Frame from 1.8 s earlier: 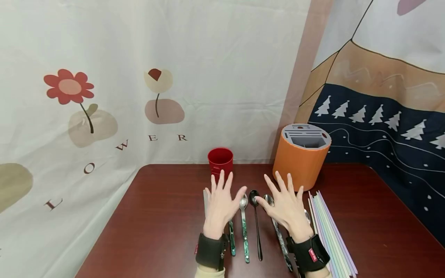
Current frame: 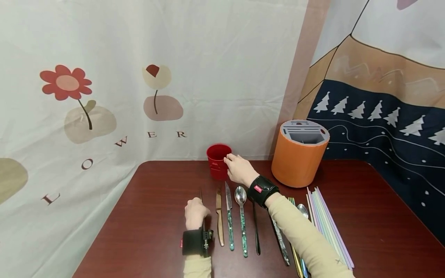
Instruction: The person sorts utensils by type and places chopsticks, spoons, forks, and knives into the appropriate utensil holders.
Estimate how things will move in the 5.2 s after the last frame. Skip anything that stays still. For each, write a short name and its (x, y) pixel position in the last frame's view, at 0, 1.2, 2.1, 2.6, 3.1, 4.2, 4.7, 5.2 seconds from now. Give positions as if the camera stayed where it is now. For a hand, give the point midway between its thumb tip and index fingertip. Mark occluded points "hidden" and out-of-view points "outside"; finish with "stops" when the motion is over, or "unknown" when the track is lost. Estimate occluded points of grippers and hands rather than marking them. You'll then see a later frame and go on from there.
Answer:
silver table knife: (203, 216) (199, 159) (210, 153) hidden hidden hidden hidden hidden
copper-colored knife: (220, 218) (220, 218) (220, 218) (220, 218) (220, 218) (218, 216) (214, 206) (210, 183)
left hand: (206, 213) (206, 158) (215, 159) (212, 170) (215, 202) (218, 203) (213, 194) (208, 184)

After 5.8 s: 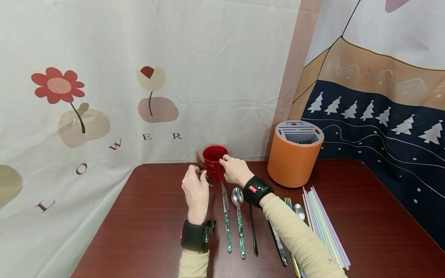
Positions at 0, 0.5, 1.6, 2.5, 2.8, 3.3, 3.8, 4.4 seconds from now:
copper-colored knife: (203, 168) (199, 164) (205, 165) (202, 156) stops
left hand: (204, 172) (200, 166) (208, 165) (215, 174) (219, 187) (227, 209) (231, 211) (231, 210)

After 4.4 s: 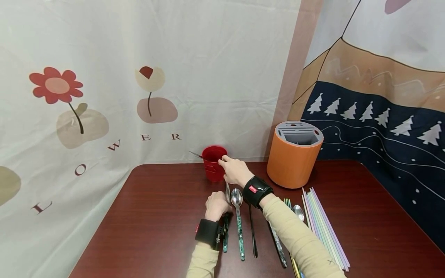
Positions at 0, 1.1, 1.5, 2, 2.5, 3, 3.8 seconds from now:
knife with green patterned handle: (227, 215) (215, 187) (211, 171) (205, 166) (207, 167) (210, 165) (212, 157)
left hand: (231, 211) (216, 184) (214, 173) (209, 165) stops

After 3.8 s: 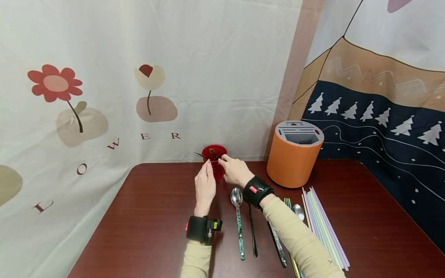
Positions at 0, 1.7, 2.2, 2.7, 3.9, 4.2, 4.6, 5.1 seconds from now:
purple straw: (331, 226) (331, 226) (324, 214) hidden (371, 166) (351, 162) (338, 143) (327, 133)
left hand: (210, 162) (268, 155) (291, 146) stops
right hand: (223, 168) (327, 214) (331, 214) unknown

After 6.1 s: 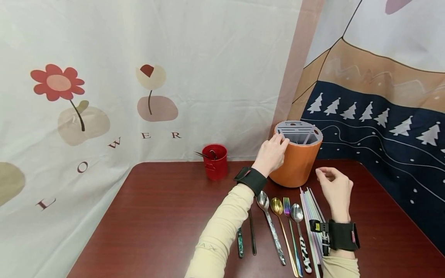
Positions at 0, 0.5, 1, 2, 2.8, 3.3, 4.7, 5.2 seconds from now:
purple straw: (319, 213) (319, 213) (319, 213) (323, 214) (335, 177) (353, 165) (344, 142) (332, 142)
right hand: (321, 170) (327, 210) (328, 216) (327, 211) (340, 177) (357, 164) (342, 142) (339, 138)

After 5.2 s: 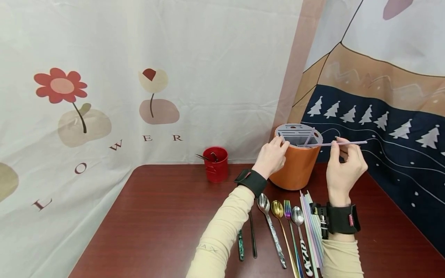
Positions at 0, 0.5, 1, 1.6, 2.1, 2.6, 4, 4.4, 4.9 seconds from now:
purple straw: (332, 144) (330, 140) (319, 137) stops
pale green straw: (320, 222) (320, 222) (320, 222) (320, 222) (320, 222) (320, 222) (330, 179) (335, 169) (352, 164)
right hand: (339, 140) (334, 139) (329, 152) (318, 190) (325, 216) (325, 218) (332, 179) (336, 171) (347, 164)

